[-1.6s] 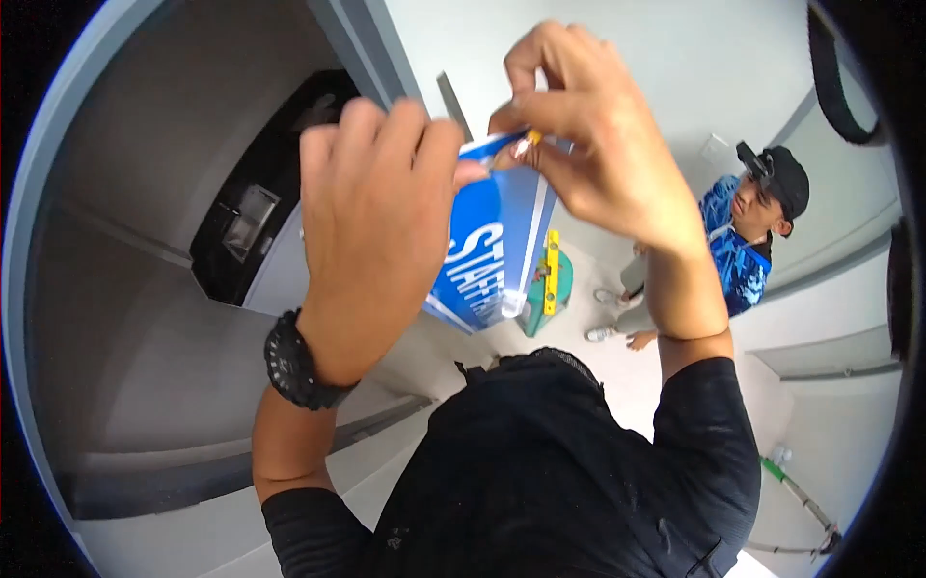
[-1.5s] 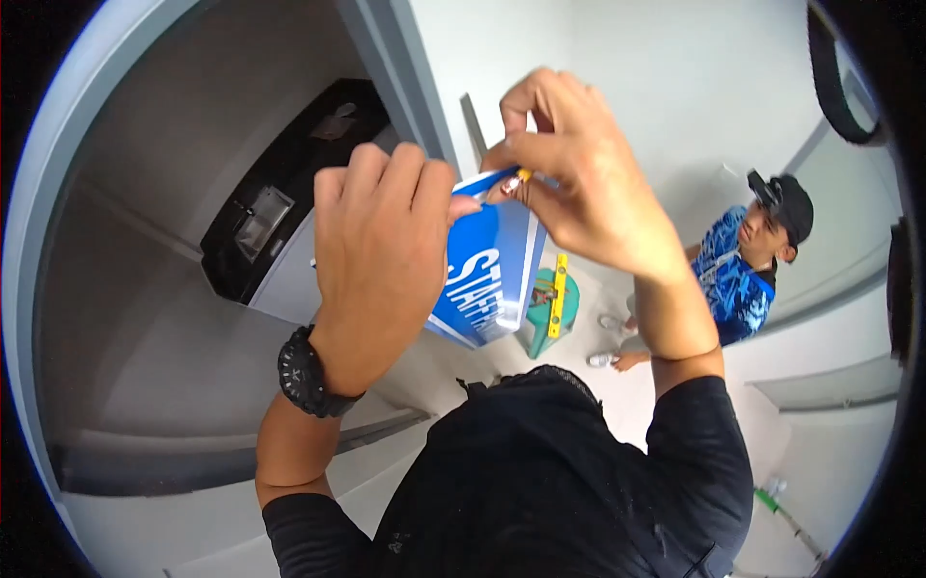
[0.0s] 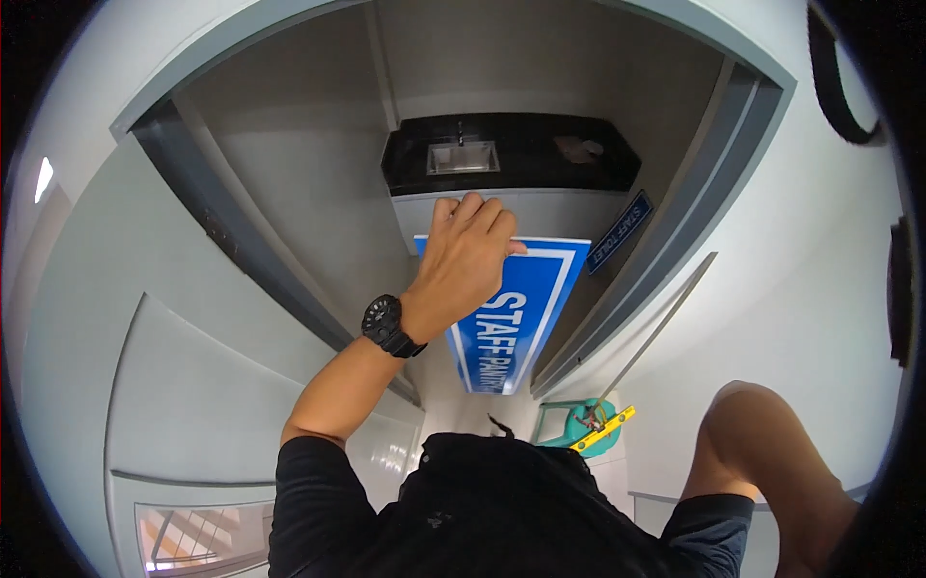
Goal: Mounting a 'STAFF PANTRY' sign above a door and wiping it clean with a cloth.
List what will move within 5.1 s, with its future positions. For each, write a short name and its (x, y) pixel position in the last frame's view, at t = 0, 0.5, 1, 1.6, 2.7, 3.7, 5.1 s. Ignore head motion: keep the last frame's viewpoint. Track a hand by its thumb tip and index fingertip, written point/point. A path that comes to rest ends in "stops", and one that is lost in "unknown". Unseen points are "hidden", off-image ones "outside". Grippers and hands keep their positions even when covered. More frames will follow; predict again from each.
blue STAFF PANTRY sign: (499, 318) (506, 280) (403, 247) (414, 241) outside outside outside
left hand: (521, 243)/(509, 236) (454, 167)/(445, 169) outside unknown

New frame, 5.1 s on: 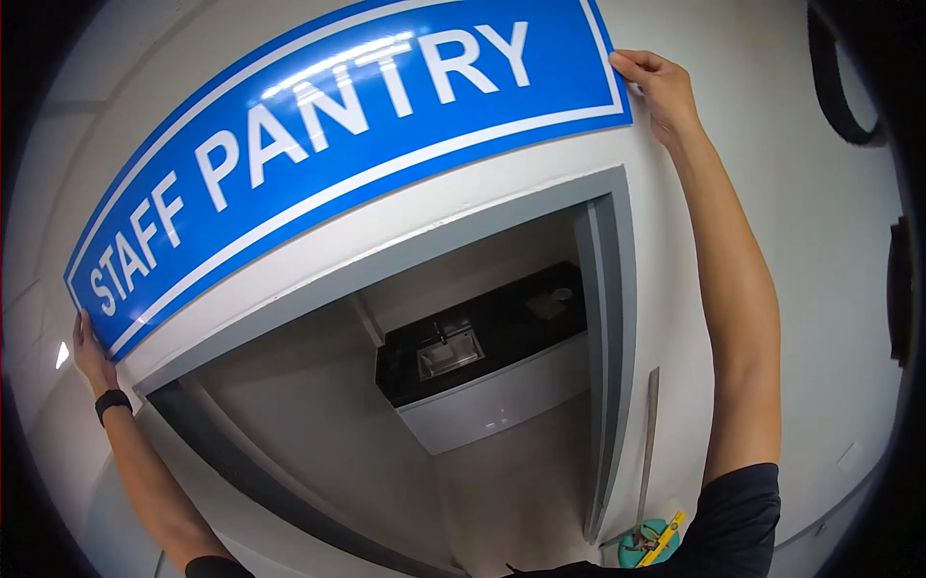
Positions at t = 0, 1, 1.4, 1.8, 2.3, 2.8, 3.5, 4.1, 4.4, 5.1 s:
blue STAFF PANTRY sign: (297, 130) (244, 161) (240, 161) (239, 165) (241, 166) (251, 162) (288, 135) (294, 121) stops
right hand: (613, 60)/(614, 56) (634, 59)/(636, 58) (637, 59)/(640, 57) (638, 58)/(641, 57) (639, 58)/(641, 56) (623, 57)/(624, 56) (608, 59)/(610, 55) stops

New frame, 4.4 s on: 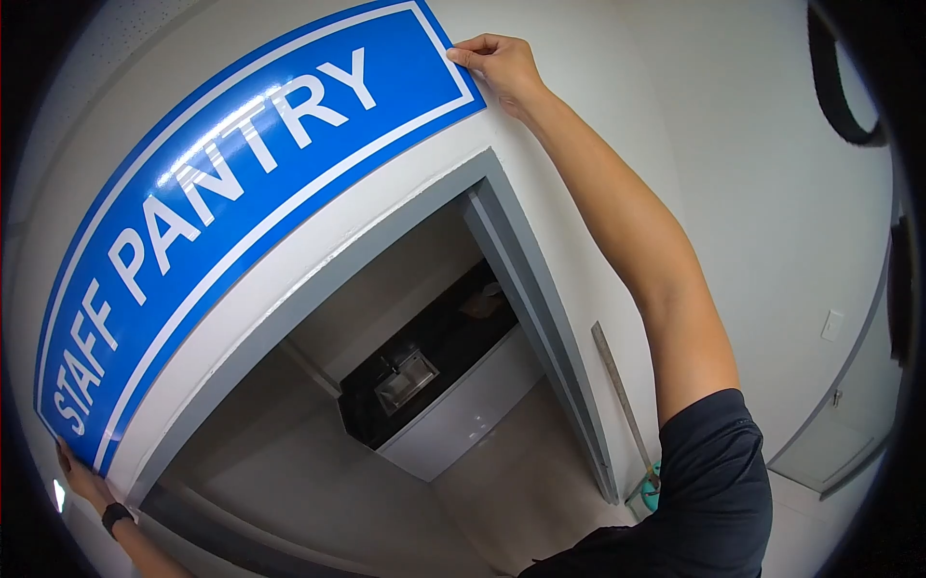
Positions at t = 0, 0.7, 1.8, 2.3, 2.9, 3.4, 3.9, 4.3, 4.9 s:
blue STAFF PANTRY sign: (185, 205) (187, 201) (150, 258) (150, 254) (152, 253) (183, 209) (163, 236) (155, 252) (157, 262)
left hand: (57, 440)/(58, 440) (57, 439)/(58, 438) (59, 429)/(58, 436) (59, 427)/(59, 435) (58, 421)/(56, 424) (59, 438)/(59, 435) (56, 436)/(47, 428) (70, 400)/(50, 417) (70, 394)/(47, 412)
right hand: (450, 56)/(455, 52) (452, 55)/(455, 52) (485, 45)/(491, 41) (489, 46)/(496, 38) (499, 42)/(500, 37) (462, 53)/(466, 47) (464, 53)/(471, 46) (461, 48)/(471, 20) (151, 306)/(118, 218)

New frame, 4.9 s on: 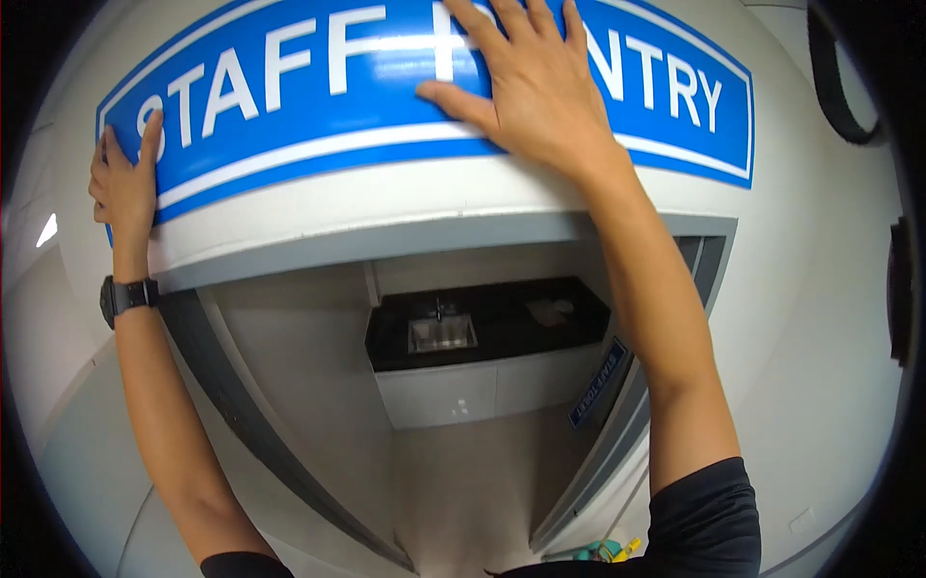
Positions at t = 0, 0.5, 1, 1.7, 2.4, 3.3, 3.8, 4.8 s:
blue STAFF PANTRY sign: (427, 65) (464, 51) (491, 56) (480, 55) (358, 57) (335, 59) (345, 66) (383, 69)
left hand: (160, 125)/(107, 133) (399, 51)/outside (371, 53)/outside (372, 56)/outside (272, 31)/outside unknown

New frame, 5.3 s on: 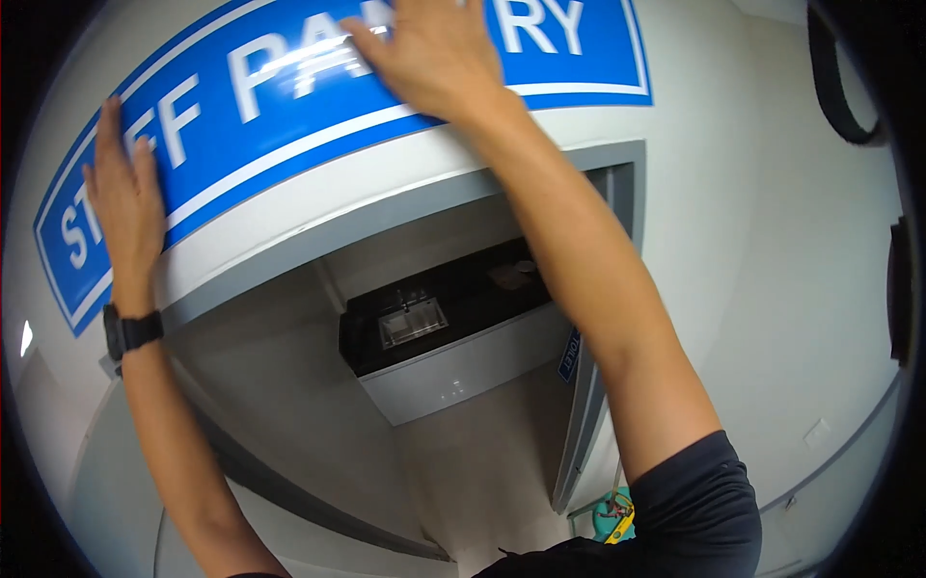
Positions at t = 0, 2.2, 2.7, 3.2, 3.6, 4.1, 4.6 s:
blue STAFF PANTRY sign: (297, 72) (323, 95) (319, 98) (273, 94) (285, 107) (299, 55) (287, 72)
left hand: (151, 137)/(120, 96) (71, 194)/(39, 195) (119, 145)/(76, 130) (109, 161)/(73, 143) (116, 151)/(90, 127) (155, 127)/(121, 89) (423, 514)/(410, 499)

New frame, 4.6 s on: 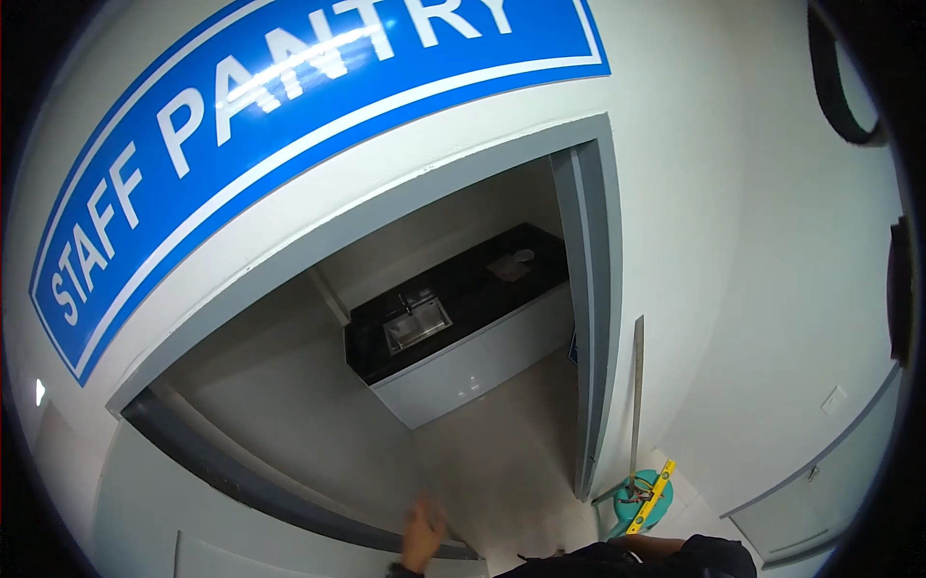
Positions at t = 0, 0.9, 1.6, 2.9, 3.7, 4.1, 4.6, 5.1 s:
white and green cloth: hidden hidden hidden outside (145, 223) outside (152, 163) outside
left hand: (442, 515)/(429, 501) (456, 561)/(444, 549) outside outside (457, 530)/(455, 514) (460, 537)/(458, 521) (500, 534)/(494, 516) (471, 550)/(469, 539)
right hand: (586, 550)/(589, 551) (596, 532)/(593, 530) (607, 541)/(600, 536) (500, 528)/(497, 520) (161, 195)/(126, 160) (426, 6)/outside (178, 130)/(160, 95) outside

